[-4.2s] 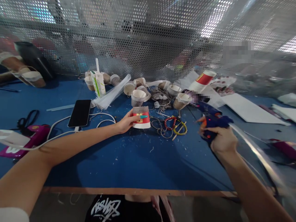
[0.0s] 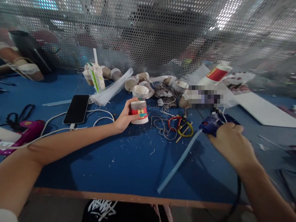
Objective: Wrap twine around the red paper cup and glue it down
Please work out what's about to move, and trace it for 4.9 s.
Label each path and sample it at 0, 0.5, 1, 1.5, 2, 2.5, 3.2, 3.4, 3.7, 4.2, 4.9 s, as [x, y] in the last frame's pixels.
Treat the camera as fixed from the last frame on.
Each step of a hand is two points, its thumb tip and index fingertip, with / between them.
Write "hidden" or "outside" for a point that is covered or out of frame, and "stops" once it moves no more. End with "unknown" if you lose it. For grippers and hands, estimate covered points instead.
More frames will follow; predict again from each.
red paper cup with twine-wrapped rim: [139, 113] [141, 114] [142, 114] [145, 120] [145, 120] [146, 120] [145, 120] [145, 120] [146, 120] [146, 121] [145, 123]
blue hot glue gun: [217, 124] [207, 134] stops
length of grey twine: [163, 127] [163, 127] [163, 128] [167, 124] [163, 126] [164, 128] [163, 128] [163, 128] [164, 126] [159, 125] [154, 126]
left hand: [143, 117]/[137, 100] [143, 118]/[135, 97] [144, 119]/[135, 92] [145, 122]/[144, 103] [146, 122]/[145, 108] [146, 123]/[146, 108] [146, 122]/[146, 107] [146, 122]/[146, 107] [147, 124]/[147, 108] [147, 125]/[149, 109] [141, 117]/[149, 110]
right hand: [201, 130]/[208, 127] [159, 121]/[158, 114] [158, 116]/[154, 114] [166, 105]/[165, 109] [163, 111]/[161, 112] [162, 118]/[151, 117] [158, 119]/[155, 117] [159, 114]/[161, 118] [165, 107]/[166, 119] [168, 114]/[163, 120] [160, 122]/[163, 136]

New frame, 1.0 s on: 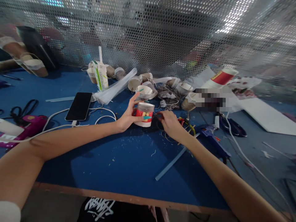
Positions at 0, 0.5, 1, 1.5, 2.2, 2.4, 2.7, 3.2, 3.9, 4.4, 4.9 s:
red paper cup with twine-wrapped rim: [145, 115] [148, 120] [148, 121] [148, 121] [147, 121] [148, 120] [148, 121] stops
length of grey twine: [165, 129] [170, 126] [165, 127] [166, 130] [165, 130] [166, 129] [167, 127] [164, 126] [158, 127] [161, 129] [161, 130]
left hand: [147, 120]/[138, 92] [147, 122]/[148, 104] [149, 123]/[148, 108] [149, 123]/[149, 108] [149, 122]/[149, 107] [148, 122]/[149, 107] [149, 124]/[150, 108] [149, 125]/[152, 110] [144, 118]/[152, 111] [144, 120]/[152, 111] [146, 122]/[151, 111]
right hand: [160, 117]/[156, 115] [169, 107]/[168, 111] [165, 112]/[164, 113] [164, 120]/[153, 118] [160, 121]/[157, 118] [162, 115]/[163, 119] [168, 109]/[169, 120] [172, 115]/[166, 122] [163, 124]/[165, 138] [163, 119]/[167, 132] [162, 120]/[167, 131]

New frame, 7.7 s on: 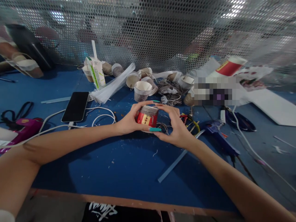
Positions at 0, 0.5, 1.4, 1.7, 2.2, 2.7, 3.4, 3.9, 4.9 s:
red paper cup with twine-wrapped rim: [148, 118] [149, 116] [146, 112] [148, 113] stops
blue hot glue gun: [219, 137] [216, 132] [219, 105] [190, 135] [181, 136] [181, 137] [181, 137] [182, 137] [185, 137]
left hand: [152, 130]/[152, 102] [151, 128]/[149, 106] [149, 119]/[147, 106] [153, 126]/[147, 107] [153, 129]/[148, 108] [154, 129]/[147, 108] [154, 129]/[147, 109] [154, 128]/[146, 108] [151, 127]/[150, 109]
right hand: [152, 130]/[153, 106] [204, 140]/[224, 138] [194, 107]/[195, 115] [172, 132]/[174, 132] [168, 135]/[176, 138] unknown

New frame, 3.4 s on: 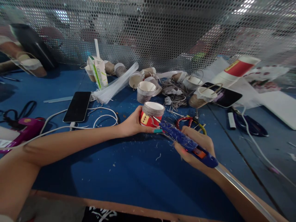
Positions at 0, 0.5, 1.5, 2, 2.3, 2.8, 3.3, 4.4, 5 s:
blue hot glue gun: [187, 142] [188, 142] [191, 143] [191, 144] [193, 144] [195, 144] [196, 144] [197, 145] [198, 145]
left hand: [157, 132]/[150, 110] [157, 131]/[149, 110] [154, 130]/[153, 111] [156, 133]/[154, 113] stops
right hand: [175, 139]/[184, 145] [177, 138]/[186, 146] [179, 137]/[191, 147] [178, 139]/[191, 148] [179, 138]/[192, 148] [180, 138]/[191, 147] [181, 137]/[192, 148] [184, 138]/[195, 150] [184, 138]/[193, 149]

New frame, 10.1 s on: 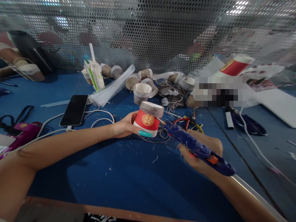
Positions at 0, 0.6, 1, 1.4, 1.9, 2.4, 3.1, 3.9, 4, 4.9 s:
red paper cup with twine-wrapped rim: [148, 120] [147, 119] [146, 115] [145, 113] [146, 111] [156, 116] [160, 128] [142, 110] stops
blue hot glue gun: [198, 148] [199, 149] [197, 139] [180, 123] [188, 132] stops
length of grey twine: [160, 136] [161, 136] [161, 135] [160, 133] [157, 133] [149, 138] [151, 143] [156, 131] [155, 133] [156, 134]
left hand: [145, 133]/[152, 117] [144, 133]/[152, 117] [145, 128]/[149, 112] [150, 130]/[144, 105] [149, 128]/[143, 101] [143, 122]/[138, 93] [144, 135]/[154, 109] [148, 123]/[139, 101] [149, 124]/[139, 102] [149, 126]/[142, 110]
right hand: [180, 140]/[188, 151] [182, 141]/[188, 151] [182, 133]/[190, 144] [180, 128]/[182, 123] [169, 124]/[168, 113] [146, 124]/[144, 117] [164, 138]/[147, 128] [163, 121]/[170, 115] unknown

